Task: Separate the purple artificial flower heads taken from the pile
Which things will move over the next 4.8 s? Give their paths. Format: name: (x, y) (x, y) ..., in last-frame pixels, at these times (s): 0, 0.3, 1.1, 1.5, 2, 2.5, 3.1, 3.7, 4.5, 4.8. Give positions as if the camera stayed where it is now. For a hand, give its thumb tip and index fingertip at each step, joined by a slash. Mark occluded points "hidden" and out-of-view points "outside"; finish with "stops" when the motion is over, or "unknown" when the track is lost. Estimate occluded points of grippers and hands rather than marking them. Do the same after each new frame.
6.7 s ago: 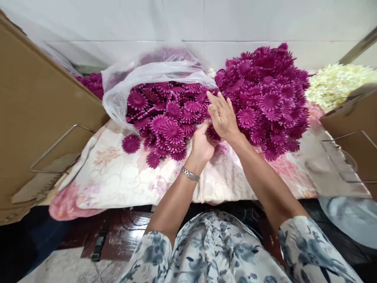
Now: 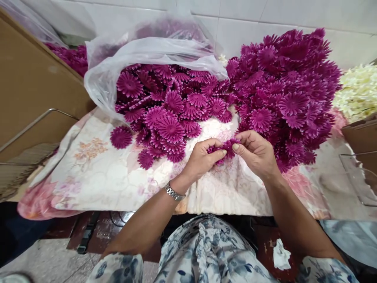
stack of purple flower heads: (225, 149) (225, 153) (222, 151) (223, 153) (221, 156) (223, 152) (223, 146) (225, 156) (224, 155) (222, 153)
left hand: (230, 152)/(223, 153) (231, 153)/(225, 156) (224, 148)/(220, 155) (226, 146)/(224, 156) (232, 152)/(224, 161) (224, 145)/(216, 154) (226, 141)/(216, 149) (227, 143)/(227, 150) (230, 152)/(225, 153) (227, 151)/(224, 150)
right hand: (232, 146)/(234, 142) (228, 149)/(232, 153) (234, 145)/(237, 144) (231, 148)/(229, 151) (231, 153)/(227, 157) (236, 150)/(236, 153) (313, 103)/(305, 97) (234, 148)/(234, 148) (235, 143)/(236, 154) (230, 152)/(228, 147)

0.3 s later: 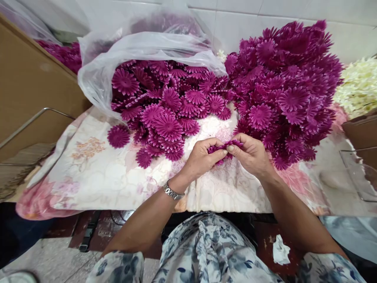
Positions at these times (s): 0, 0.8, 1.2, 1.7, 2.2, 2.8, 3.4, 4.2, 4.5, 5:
left hand: (230, 151)/(224, 153) (223, 145)/(219, 152) (225, 144)/(223, 154) (231, 150)/(223, 158) (223, 142)/(215, 152) (224, 138)/(215, 146) (226, 141)/(226, 148) (229, 150)/(224, 151) (226, 149)/(223, 148) (225, 147)/(219, 151)
right hand: (227, 146)/(231, 150) (233, 142)/(236, 141) (230, 146)/(228, 149) (230, 151)/(226, 154) (235, 147)/(235, 150) (315, 98)/(306, 92) (233, 145)/(233, 145) (234, 140)/(235, 151) (229, 150)/(227, 144) (235, 145)/(233, 147)

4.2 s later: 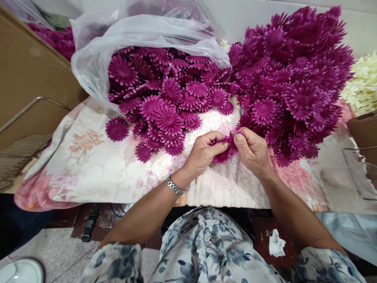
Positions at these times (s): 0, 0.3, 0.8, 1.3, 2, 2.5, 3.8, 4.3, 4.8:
stack of purple flower heads: (224, 148) (223, 146) (225, 147) (228, 138) (233, 152) (234, 148) (230, 142) (226, 145) (227, 147)
left hand: (231, 145)/(225, 146) (228, 144)/(225, 143) (227, 143)/(221, 146) (223, 135)/(219, 140) (234, 147)/(234, 144) (236, 153)/(231, 147) (222, 145)/(227, 140) (230, 145)/(226, 143) (233, 147)/(230, 147)
right hand: (237, 135)/(237, 147) (232, 145)/(229, 139) (237, 141)/(235, 143) (313, 108)/(310, 110) (237, 143)/(234, 141) (245, 134)/(244, 144) (239, 138)/(238, 150) (236, 141)/(234, 138) (235, 143)/(234, 144)

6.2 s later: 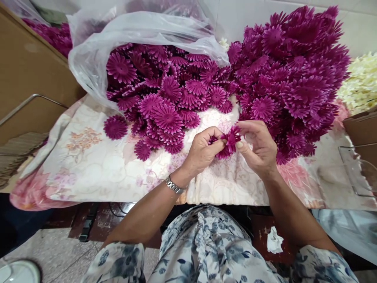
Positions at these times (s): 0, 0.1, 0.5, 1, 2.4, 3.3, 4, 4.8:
stack of purple flower heads: (228, 142) (228, 145) (220, 141) (220, 141) (227, 151) (227, 152) (227, 145) (220, 138)
left hand: (227, 142)/(221, 144) (228, 144)/(223, 146) (219, 138)/(214, 142) (219, 136)/(214, 140) (235, 149)/(227, 153) (239, 142)/(228, 148) (233, 152)/(232, 128) (221, 140)/(220, 130)
right hand: (237, 143)/(239, 124) (233, 147)/(235, 125) (253, 135)/(258, 133) (239, 139)/(241, 133) (251, 130)/(244, 140) (249, 121)/(245, 126) (240, 139)/(235, 139) (250, 134)/(250, 137)

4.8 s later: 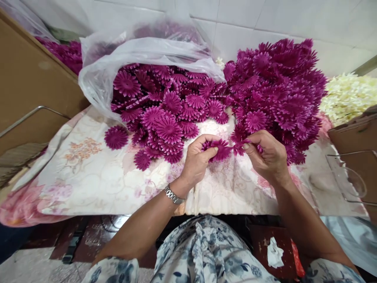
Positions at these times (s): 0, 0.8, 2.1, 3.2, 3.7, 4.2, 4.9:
stack of purple flower heads: (218, 149) (219, 149) (216, 170) (220, 162) (217, 159) (214, 159) (217, 160)
single purple flower head: hidden hidden hidden (239, 152) (228, 152) (238, 146) hidden
left hand: (219, 151)/(218, 143) (222, 148)/(218, 146) (218, 171)/(213, 170) (224, 155)/(221, 157) (225, 156)/(219, 152) (216, 156)/(212, 151) (224, 156)/(219, 152)
right hand: (245, 146)/(244, 149) (228, 145)/(228, 146) (222, 168)/(221, 165) (240, 147)/(239, 156) (226, 151)/(224, 155) (246, 151)/(234, 142) (224, 156)/(221, 153)

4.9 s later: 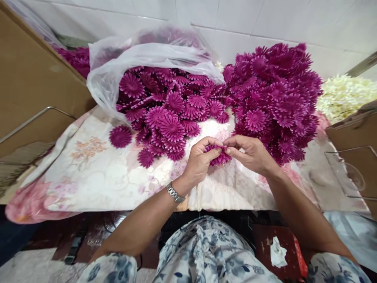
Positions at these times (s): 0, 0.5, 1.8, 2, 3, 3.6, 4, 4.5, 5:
single purple flower head: hidden hidden hidden hidden (239, 144) (253, 161) hidden hidden hidden
left hand: (225, 149)/(220, 147) (218, 147)/(220, 145) (222, 147)/(221, 144) (222, 146)/(225, 144) (218, 148)/(218, 144) (223, 149)/(218, 153) (227, 155)/(226, 159) (228, 150)/(225, 152) (223, 161)/(226, 143)
right hand: (226, 150)/(223, 148) (308, 86)/(304, 76) (216, 155)/(218, 145) (216, 151)/(220, 146) (238, 139)/(247, 154) (246, 150)/(254, 162) (231, 155)/(229, 154) (276, 144)/(286, 130) (237, 155)/(234, 145)

